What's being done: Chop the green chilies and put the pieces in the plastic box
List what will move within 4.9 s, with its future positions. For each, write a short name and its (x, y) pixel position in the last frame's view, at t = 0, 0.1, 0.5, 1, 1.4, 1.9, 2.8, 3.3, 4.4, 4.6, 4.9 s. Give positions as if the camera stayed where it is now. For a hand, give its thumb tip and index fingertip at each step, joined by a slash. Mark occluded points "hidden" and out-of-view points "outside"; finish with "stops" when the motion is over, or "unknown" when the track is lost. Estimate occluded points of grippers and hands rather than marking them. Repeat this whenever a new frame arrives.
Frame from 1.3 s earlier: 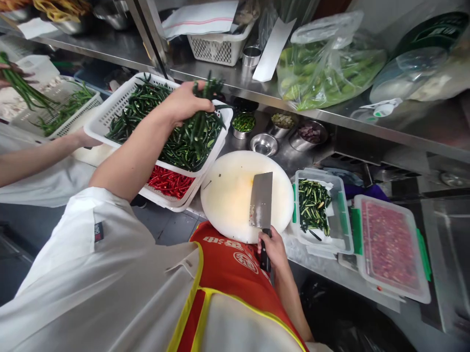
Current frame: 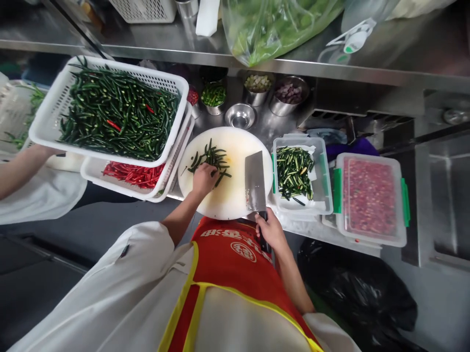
steel cleaver with black handle: (256, 191) (257, 190) (264, 185) (262, 181) (263, 177) (262, 174) (255, 162) (259, 172) (264, 174) (263, 174) (260, 173)
left hand: (215, 172)/(215, 171) (219, 180)/(219, 179) (232, 173)/(232, 170) (230, 167)/(232, 166) (240, 166)/(244, 167) (246, 161)/(245, 166) (239, 160)/(241, 162) (240, 166)/(239, 170) (223, 150)/(224, 151) (240, 167)/(243, 168) (243, 170)/(242, 173)
right hand: (254, 216)/(256, 215) (259, 214)/(261, 215) (267, 208)/(268, 208) (266, 204)/(267, 206) (270, 201)/(268, 200) (274, 197)/(275, 198) (266, 181)/(267, 182) (277, 195)/(278, 196) (276, 196)/(278, 199) (275, 196)/(276, 199) (276, 195)/(275, 195)

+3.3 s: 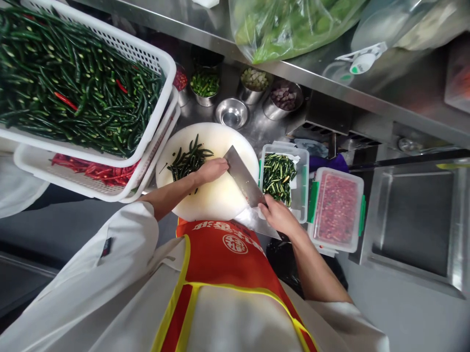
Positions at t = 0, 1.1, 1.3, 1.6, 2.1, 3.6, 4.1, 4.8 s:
steel cleaver with black handle: (246, 179) (250, 181) (249, 180) (247, 179) (250, 187) (249, 189) (240, 172) (247, 184)
left hand: (227, 169)/(226, 173) (210, 149)/(212, 150) (228, 170)/(230, 171) (229, 174)/(229, 176) (229, 174)/(228, 177) (230, 177)/(229, 180) (223, 174)/(225, 175) (228, 171)/(230, 168)
right hand: (261, 204)/(262, 206) (260, 205)/(261, 208) (259, 205)/(259, 207) (260, 204)/(259, 203) (265, 210)/(265, 212) (264, 214)/(264, 215) (249, 195)/(249, 196) (259, 208)/(257, 208)

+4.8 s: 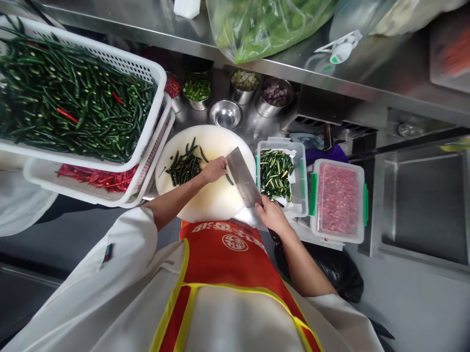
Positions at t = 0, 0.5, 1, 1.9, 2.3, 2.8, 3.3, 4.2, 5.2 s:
steel cleaver with black handle: (245, 181) (243, 182) (243, 185) (240, 183) (240, 181) (233, 169) (239, 185) (244, 184) (236, 186)
left hand: (226, 170)/(227, 167) (226, 175)/(228, 177) (228, 175)/(226, 178) (215, 158)/(217, 157) (226, 177)/(226, 180) (224, 176)/(224, 179) (207, 170)/(210, 170) (223, 174)/(224, 177) (199, 160)/(198, 159)
right hand: (258, 204)/(257, 205) (257, 206)/(256, 207) (259, 210)/(259, 210) (252, 206)/(252, 205) (255, 204)/(254, 204) (243, 190)/(242, 189) (253, 208)/(252, 208) (259, 208)/(257, 208) (250, 207)/(249, 208)

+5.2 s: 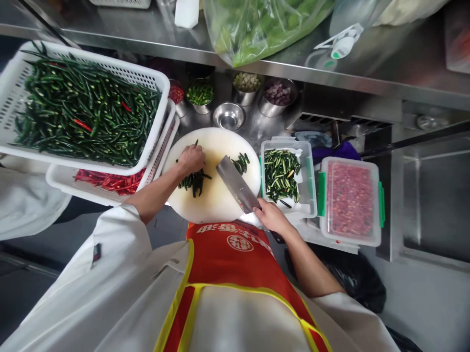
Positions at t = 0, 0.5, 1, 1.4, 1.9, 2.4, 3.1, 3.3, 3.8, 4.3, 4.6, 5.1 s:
steel cleaver with black handle: (239, 187) (247, 182) (246, 181) (240, 175) (236, 178) (240, 176) (238, 186) (228, 176) (235, 189) (241, 187) (242, 185) (245, 189)
left hand: (203, 162)/(202, 161) (221, 167)/(225, 166) (230, 176)/(228, 174) (229, 178)/(228, 174) (212, 173)/(216, 172) (222, 180)/(224, 180) (220, 180)/(223, 183) (221, 180)/(223, 182) (203, 184)/(200, 185) (218, 188)/(218, 191) (227, 181)/(228, 182) (226, 182)/(227, 183)
right hand: (255, 207)/(254, 209) (258, 203)/(257, 204) (260, 204)/(260, 204) (253, 195)/(253, 196) (250, 197)/(249, 198) (255, 199)/(255, 199) (256, 207)/(257, 209) (244, 197)/(245, 197) (250, 208)/(250, 210) (256, 207)/(255, 208) (257, 206)/(256, 207) (261, 210)/(261, 212)

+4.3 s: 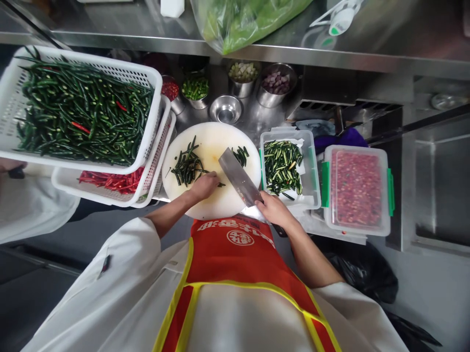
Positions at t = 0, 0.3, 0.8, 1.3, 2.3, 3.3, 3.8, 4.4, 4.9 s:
steel cleaver with black handle: (242, 181) (242, 179) (245, 183) (232, 169) (243, 185) (230, 169) (237, 185) (242, 185) (234, 171)
left hand: (219, 183)/(219, 186) (227, 176)/(229, 177) (226, 177)/(228, 178) (226, 178)/(228, 179) (226, 181)/(227, 182) (226, 181)/(228, 182) (210, 171)/(212, 169) (225, 181)/(227, 183) (215, 181)/(218, 180)
right hand: (257, 200)/(257, 202) (258, 199)/(257, 201) (262, 204)/(263, 205) (247, 189)/(247, 189) (263, 206)/(263, 205) (244, 189)/(244, 189) (254, 205)/(254, 207) (262, 205)/(263, 205) (249, 193)/(250, 193)

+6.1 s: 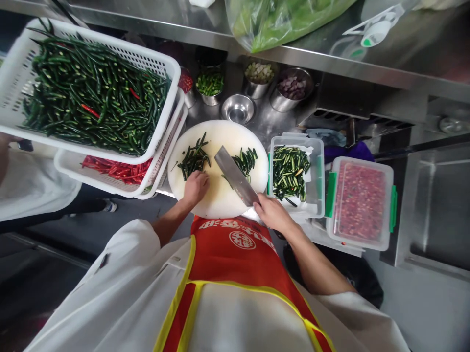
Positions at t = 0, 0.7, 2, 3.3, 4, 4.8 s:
steel cleaver with black handle: (238, 179) (243, 189) (244, 190) (230, 177) (245, 184) (249, 192)
left hand: (208, 179)/(209, 180) (227, 184)/(228, 186) (215, 159)/(219, 155) (224, 186)/(225, 188) (215, 164)/(216, 162) (228, 183)/(229, 184)
right hand: (255, 202)/(254, 203) (263, 210)/(262, 212) (262, 211)/(262, 215) (245, 199)/(246, 200) (261, 207)/(261, 210) (270, 214)/(271, 218)

